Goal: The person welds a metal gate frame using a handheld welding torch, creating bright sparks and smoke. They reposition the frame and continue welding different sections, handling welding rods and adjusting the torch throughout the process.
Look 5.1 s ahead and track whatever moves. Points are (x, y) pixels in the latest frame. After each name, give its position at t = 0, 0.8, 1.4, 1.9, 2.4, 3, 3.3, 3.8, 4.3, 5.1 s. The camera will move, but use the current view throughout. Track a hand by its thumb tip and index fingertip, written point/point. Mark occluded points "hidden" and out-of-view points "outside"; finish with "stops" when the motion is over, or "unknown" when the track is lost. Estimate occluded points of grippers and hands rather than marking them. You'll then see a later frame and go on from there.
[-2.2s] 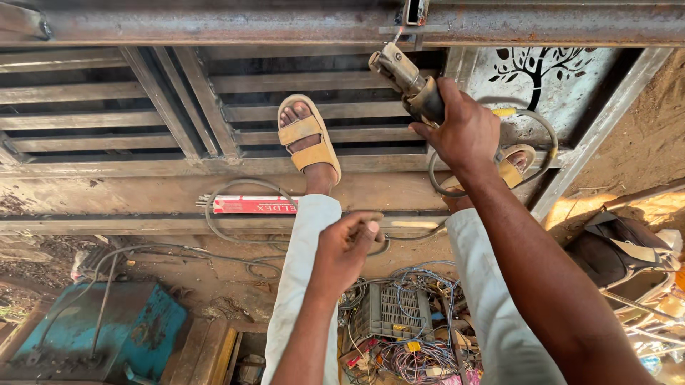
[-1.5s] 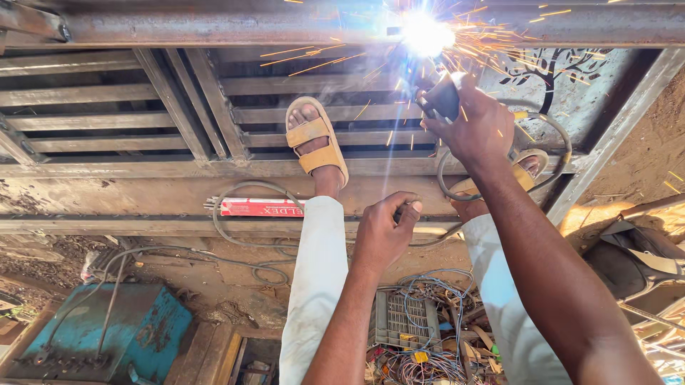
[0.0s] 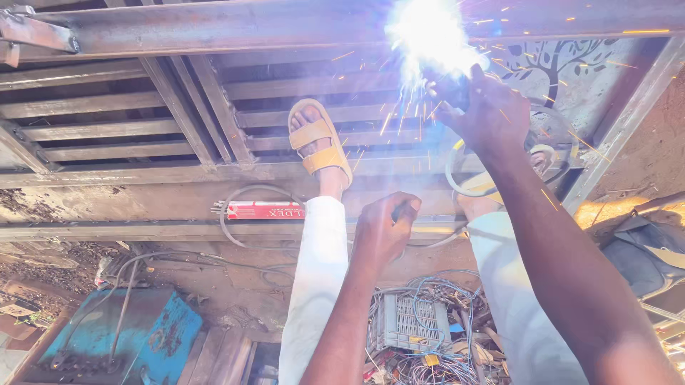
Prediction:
welding electrode holder: (449, 86) (429, 88) (435, 70) (432, 71) (428, 75) (445, 73) (429, 85) (378, 88) (384, 94) (386, 88)
short welding rod stub: hidden (400, 46) (409, 31) (411, 30) (413, 30) (406, 27) (402, 26) (394, 23) hidden hidden
grey welding cable with yellow tape: hidden (524, 105) (541, 127) (536, 119) (516, 108) (548, 95) (539, 95) (489, 114) (468, 113) (458, 117)
left hand: (417, 202)/(415, 201) (408, 207)/(409, 208) (396, 207)/(398, 210) (392, 206)/(396, 208) (394, 201)/(396, 202) (392, 185)/(393, 188) (396, 187)/(398, 189) (378, 163)/(354, 138) (377, 160)/(372, 133) (382, 164)/(375, 129)
right hand: (434, 105)/(470, 70) (448, 122)/(443, 73) (453, 108)/(455, 58) (448, 111)/(453, 64) (437, 115)/(455, 91) (458, 107)/(481, 90) (438, 112)/(446, 111) (372, 114)/(383, 113) (387, 115)/(394, 111) (383, 100)/(388, 105)

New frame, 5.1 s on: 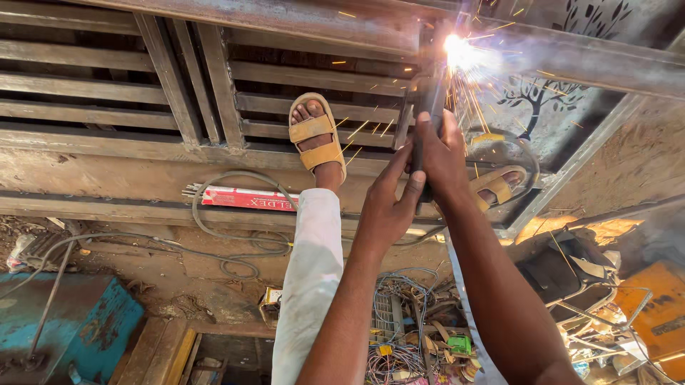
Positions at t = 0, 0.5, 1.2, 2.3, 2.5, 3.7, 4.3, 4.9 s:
welding electrode holder: (428, 102) (429, 101) (478, 107) (470, 96) (468, 94) (513, 31) (546, 65) (481, 105)
grey welding cable with yellow tape: (487, 138) (487, 141) (527, 149) (515, 151) (505, 145) (564, 131) (501, 126) (526, 143)
left hand: (422, 173)/(411, 138) (414, 171)/(400, 147) (469, 211)/(458, 172) (440, 201)/(427, 176) (434, 201)/(425, 176) (407, 181)/(399, 156) (393, 178)/(386, 154) (419, 186)/(409, 163)
right hand: (422, 112)/(419, 116) (425, 115)/(418, 118) (450, 162)/(483, 131) (439, 133)/(490, 100) (439, 131)/(487, 103) (517, 77)/(566, 6) (526, 78)/(574, 69) (467, 119)/(491, 103)

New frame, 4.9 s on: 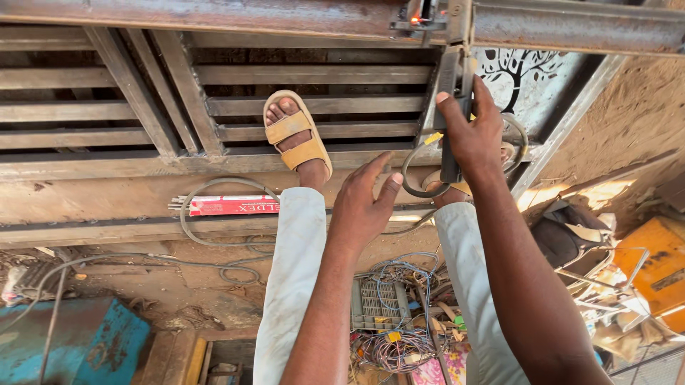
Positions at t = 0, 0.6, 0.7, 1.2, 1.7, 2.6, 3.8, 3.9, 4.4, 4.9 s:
welding electrode holder: (456, 83) (445, 84) (443, 84) (464, 89) (521, 19) (506, 202) (478, 185) (461, 188) (432, 193) (493, 182)
red Weldex welding rod box: (233, 205) (233, 205) (233, 205) (233, 205) (233, 205) (233, 205) (295, 197) (294, 207) (278, 265) (329, 165)
grey welding cable with yellow tape: (505, 118) (489, 113) (487, 115) (427, 140) (476, 116) (465, 151) (422, 171) (419, 177) (408, 193) (439, 171)
left hand: (400, 175)/(388, 152) (404, 177)/(393, 154) (403, 178)/(392, 155) (400, 179)/(389, 157) (398, 180)/(388, 159) (420, 195)/(407, 177) (268, 194)/(255, 206) (287, 198)/(274, 208) (289, 251)/(285, 252) (342, 153)/(345, 151)
right hand: (443, 99)/(466, 79) (421, 103)/(450, 78) (421, 107)/(447, 83) (454, 116)/(464, 87) (499, 62)/(536, 29) (475, 241)/(500, 200) (475, 225)/(476, 185) (461, 225)/(461, 183) (431, 227)/(439, 187) (468, 209)/(491, 179)

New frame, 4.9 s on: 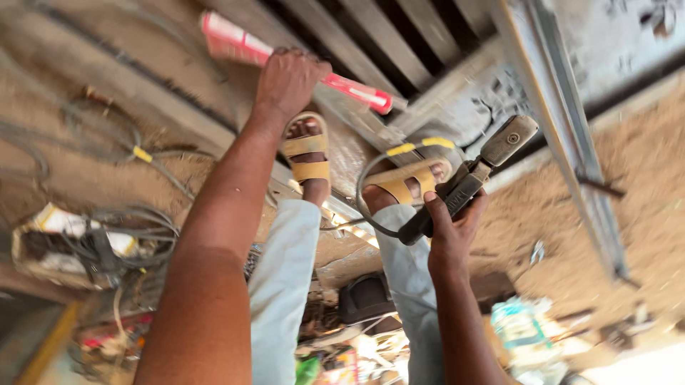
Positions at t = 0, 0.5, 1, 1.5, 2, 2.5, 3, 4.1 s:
welding electrode holder: (469, 180) (483, 232) (485, 249) (479, 260) (504, 261) outside outside outside
red Weldex welding rod box: (300, 66) (362, 87) (374, 93) stops
long welding rod: hidden hidden hidden (493, 154) (529, 200) hidden hidden hidden
grey welding cable with yellow tape: (423, 143) (468, 151) (482, 157) (483, 158) (531, 183) outside outside hidden
left hand: (312, 72)/(316, 73) (372, 97)/(386, 73) (440, 110)/(445, 106) (524, 179)/(526, 178) (542, 187)/(526, 180) (415, 304)/(408, 292) outside outside
right hand: (432, 195)/(462, 179) (463, 231)/(472, 226) (477, 246)/(477, 242) (476, 255)/(469, 253) (495, 280)/(487, 245) outside outside outside

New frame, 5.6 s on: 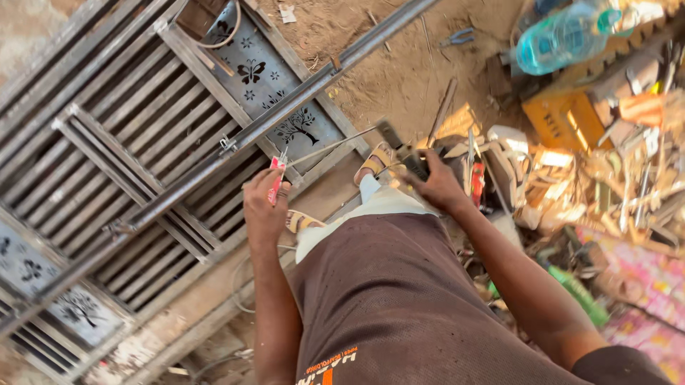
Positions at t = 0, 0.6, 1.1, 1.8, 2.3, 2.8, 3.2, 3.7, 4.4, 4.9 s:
welding electrode holder: (404, 151) (641, 11) outside outside outside outside outside (430, 41) (422, 42) (397, 68)
long welding rod: (330, 147) outside outside outside outside outside outside (401, 21) (381, 35) (358, 59)
thin flat metal strip: hidden hidden hidden hidden hidden hidden (397, 42) (345, 86) (340, 74) (342, 67)
grey welding cable with yellow tape: hidden (483, 82) (504, 24) (502, 4) outside (488, 4) (444, 47) (421, 56) (402, 61) (399, 69)
left hand: (286, 184)/(279, 170) (309, 178)/(302, 174) (352, 66)/(346, 65) outside unknown
right hand: (402, 174)/(417, 155) (598, 45)/(631, 15) outside outside outside outside outside (420, 55)/(429, 33) (420, 65)/(419, 44) (405, 76)/(395, 62)

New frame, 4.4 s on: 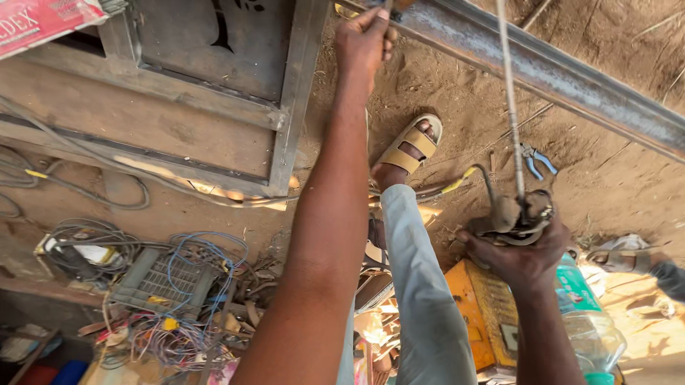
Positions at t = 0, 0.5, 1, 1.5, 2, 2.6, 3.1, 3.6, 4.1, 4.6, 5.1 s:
welding electrode holder: (514, 219) (434, 224) (420, 208) (446, 145) (476, 144) (457, 148) (469, 147) (437, 149) (464, 131) (458, 136) (454, 191)
long welding rod: (510, 96) (425, 89) (398, 76) (398, 38) (426, 10) (402, 22) (414, 16) (375, 32) (407, 9) (403, 18) (436, 59)
thin flat metal strip: (387, 9) (405, 6) (409, 4) (368, 78) (328, 173) (338, 176) (340, 175) (345, 173) (347, 172) (351, 171) (377, 78)
grey welding cable with yellow tape: (460, 180) (441, 178) (424, 176) (407, 174) (388, 185) (416, 162) (405, 163) (409, 166) (407, 163) (409, 159) (411, 175)
left hand: (389, 9)/(392, 2) (405, 13)/(405, 7) (409, 7)/(406, 3) (369, 95)/(372, 90) (327, 186)/(331, 185) (338, 191)/(340, 190) (341, 189)/(342, 188) (345, 186)/(346, 183) (348, 187)/(348, 185) (352, 187)/(352, 184) (375, 99)/(374, 94)
right hand: (463, 234)/(509, 206) (421, 259)/(448, 207) (421, 243)/(437, 204) (417, 195)/(444, 161) (440, 165)/(469, 135) (421, 180)/(454, 153) (429, 177)/(462, 150) (415, 187)/(445, 152) (426, 161)/(458, 128) (422, 169)/(449, 136) (433, 226)/(467, 186)

